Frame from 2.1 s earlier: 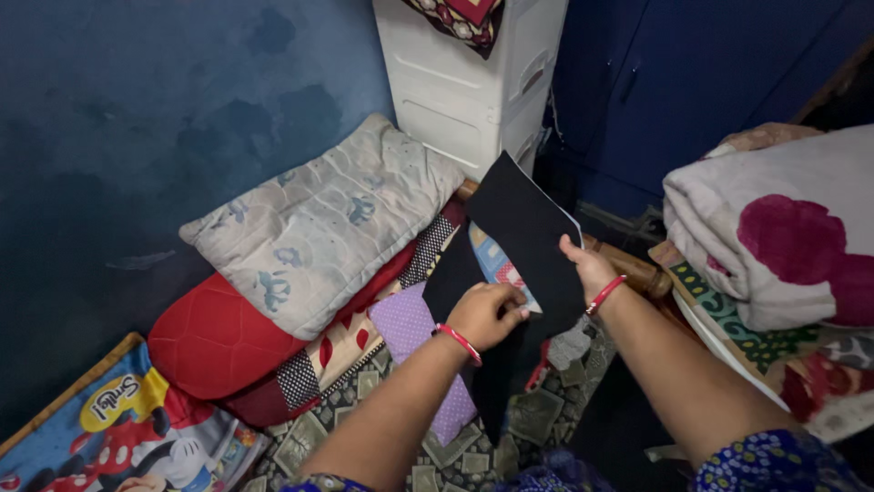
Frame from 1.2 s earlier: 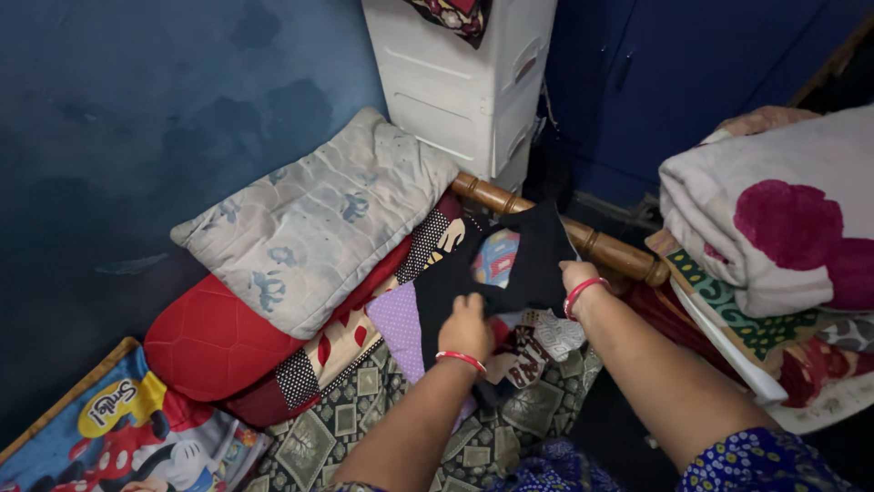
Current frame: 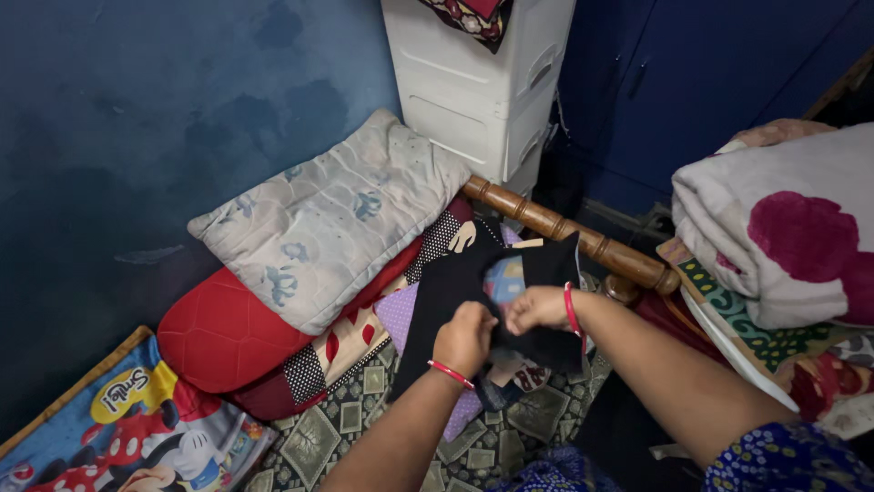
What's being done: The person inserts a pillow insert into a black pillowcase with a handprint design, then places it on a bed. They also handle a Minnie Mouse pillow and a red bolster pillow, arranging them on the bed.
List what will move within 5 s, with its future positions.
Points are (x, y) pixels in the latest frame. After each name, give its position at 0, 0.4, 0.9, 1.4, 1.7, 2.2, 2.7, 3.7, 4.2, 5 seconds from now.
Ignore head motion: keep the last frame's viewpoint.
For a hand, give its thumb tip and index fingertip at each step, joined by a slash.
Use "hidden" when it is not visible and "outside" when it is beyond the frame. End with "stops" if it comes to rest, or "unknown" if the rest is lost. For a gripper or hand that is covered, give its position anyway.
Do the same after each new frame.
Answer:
Mickey and Minnie pillow with black back: (485, 301) (473, 302) (458, 296) (453, 299) (450, 301) (450, 301) (451, 306) (423, 310) (437, 303) (440, 285)
left hand: (493, 321)/(486, 318) (493, 322)/(509, 335) (464, 301)/(474, 321) (464, 301)/(470, 320) (462, 301)/(465, 324) (458, 304)/(457, 324) (424, 315)/(427, 334) (336, 206)/(350, 199) (401, 262)/(391, 241) (397, 245)/(413, 244)
right hand: (515, 331)/(513, 331) (492, 300)/(485, 297) (484, 306)/(486, 307) (490, 318)/(485, 315) (485, 315)/(483, 315) (481, 317)/(478, 319) (545, 304)/(547, 303) (508, 380)/(495, 374) (441, 238)/(428, 256) (436, 275)/(430, 266)

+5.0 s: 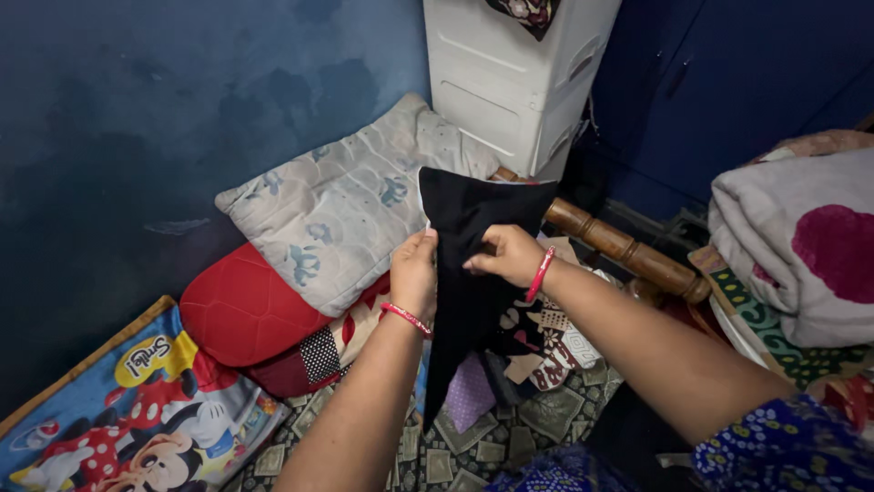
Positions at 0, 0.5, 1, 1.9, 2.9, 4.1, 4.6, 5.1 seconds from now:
Mickey and Minnie pillow with black back: (471, 273) (475, 273) (467, 261) (465, 237) (464, 240) (529, 312) stops
left hand: (431, 230)/(448, 230) (434, 231)/(451, 229) (406, 226)/(422, 232) (366, 192)/(389, 179) (331, 203)/(347, 203) (534, 262)/(521, 252) (528, 259)/(516, 256) (515, 265)/(512, 269)
right hand: (468, 263)/(462, 254) (467, 264)/(454, 250) (465, 302)/(459, 292) (553, 240)/(557, 216) (612, 196)/(601, 190) (531, 236)/(535, 247) (530, 243)/(526, 239) (520, 271)/(519, 254)

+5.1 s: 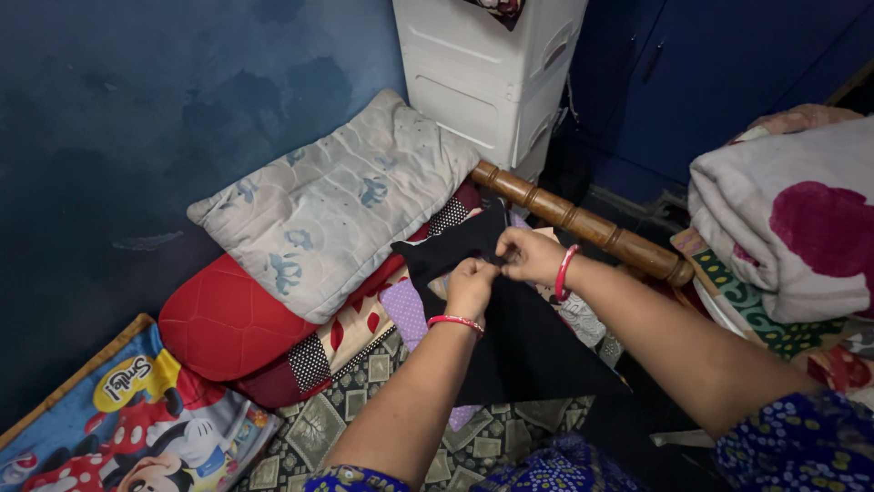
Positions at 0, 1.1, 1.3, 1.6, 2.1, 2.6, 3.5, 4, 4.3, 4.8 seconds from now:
Mickey and Minnie pillow with black back: (512, 314) (493, 308) (491, 323) (488, 326) (493, 320) (499, 317) (508, 320) (510, 325) stops
left hand: (495, 265)/(493, 270) (445, 292)/(441, 300) (471, 288)/(466, 296) (467, 295)/(460, 304) (410, 297)/(404, 298) (432, 286)/(430, 287) (464, 296)/(441, 277) (474, 290)/(463, 274) (469, 282)/(456, 278) (469, 280)/(466, 266)
right hand: (501, 271)/(498, 254) (547, 256)/(546, 235) (493, 302)/(484, 278) (490, 296)/(487, 286) (507, 281)/(506, 271) (491, 288)/(486, 280) (481, 277)/(483, 267) (483, 281)/(484, 271) (479, 280)/(482, 269) (473, 281)/(480, 273)

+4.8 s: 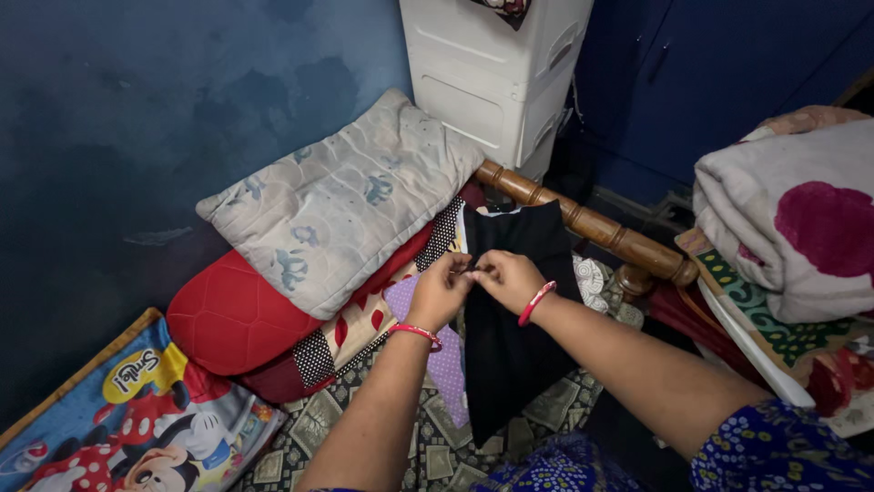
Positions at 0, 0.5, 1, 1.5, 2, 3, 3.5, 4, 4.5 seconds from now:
left hand: (470, 275)/(468, 261) (466, 278)/(458, 273) (471, 268)/(459, 270) (471, 286)/(465, 279) (478, 268)/(470, 267) (492, 280)/(484, 270) (469, 279)/(459, 283) (459, 296)/(450, 278) (468, 283)/(462, 277)
right hand: (475, 276)/(482, 269) (499, 271)/(499, 273) (498, 270)/(500, 270) (495, 271)/(498, 269) (492, 276)/(496, 274) (500, 274)/(499, 264) (494, 275)/(490, 268) (500, 270)/(495, 264) (510, 268)/(505, 259)

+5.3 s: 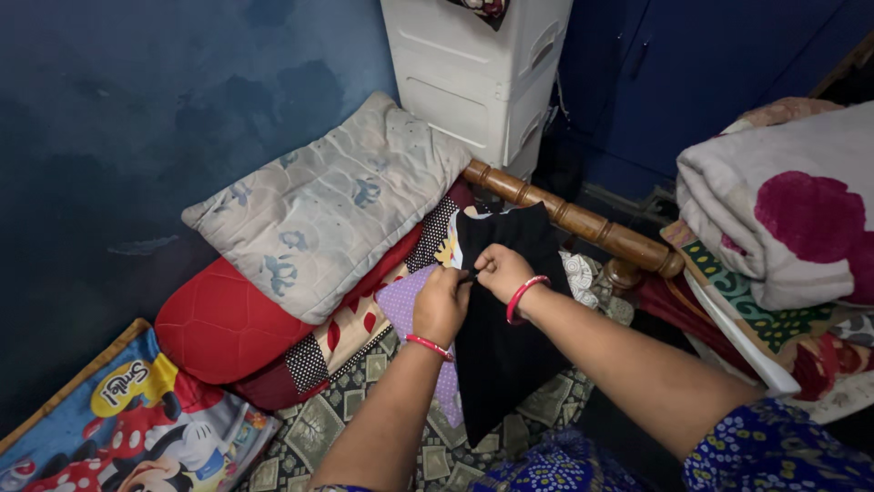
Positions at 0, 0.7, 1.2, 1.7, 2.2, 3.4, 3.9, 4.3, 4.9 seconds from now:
Mickey and Minnie pillow with black back: (508, 320) (501, 319) (499, 316) (497, 316) (493, 318) (495, 320) (496, 317) (432, 283) (428, 255)
left hand: (469, 283)/(463, 275) (457, 283)/(450, 274) (463, 286)/(457, 258) (467, 278)/(460, 274) (450, 278)/(444, 283) (458, 291)/(453, 278) (444, 283)/(446, 277) (410, 246)/(418, 241) (295, 228)/(286, 236)
right hand: (479, 274)/(479, 267) (493, 269)/(496, 257) (463, 272)/(467, 262) (479, 286)/(478, 269) (481, 281)/(483, 276) (472, 287)/(474, 279) (550, 296)/(542, 288) (520, 275)/(523, 282) (548, 177)/(527, 171)

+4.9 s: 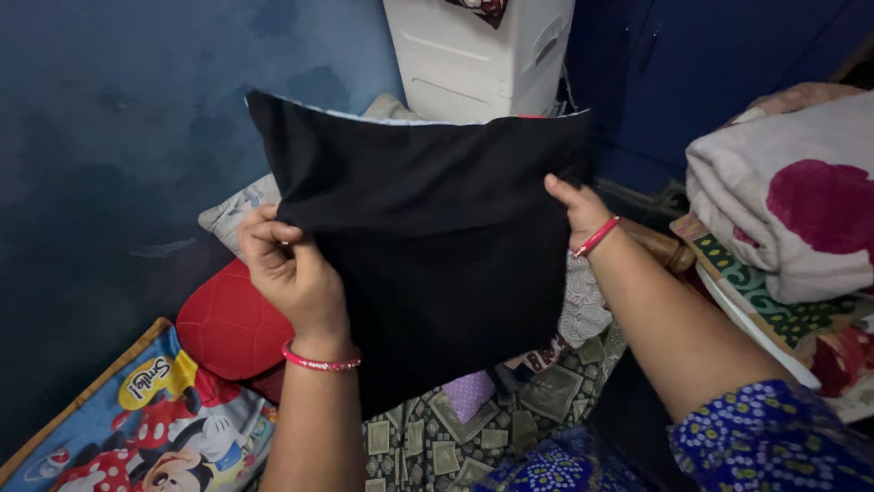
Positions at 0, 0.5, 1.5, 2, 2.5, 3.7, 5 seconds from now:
Mickey and Minnie pillow with black back: (430, 253) (484, 191) (437, 244) (485, 251) (455, 269) (499, 275) (409, 253)
left hand: (299, 227)/(291, 234) (501, 282)/(456, 225) (306, 226)/(332, 203) (342, 224)/(337, 203) (344, 228)/(358, 226) (395, 245)/(378, 205) (363, 259)/(360, 227)
right hand: (550, 176)/(530, 171) (527, 152)/(528, 143) (527, 142)/(515, 132) (610, 124)/(602, 119) (562, 173)/(577, 145) (498, 240)/(481, 223) (481, 262)/(475, 238)

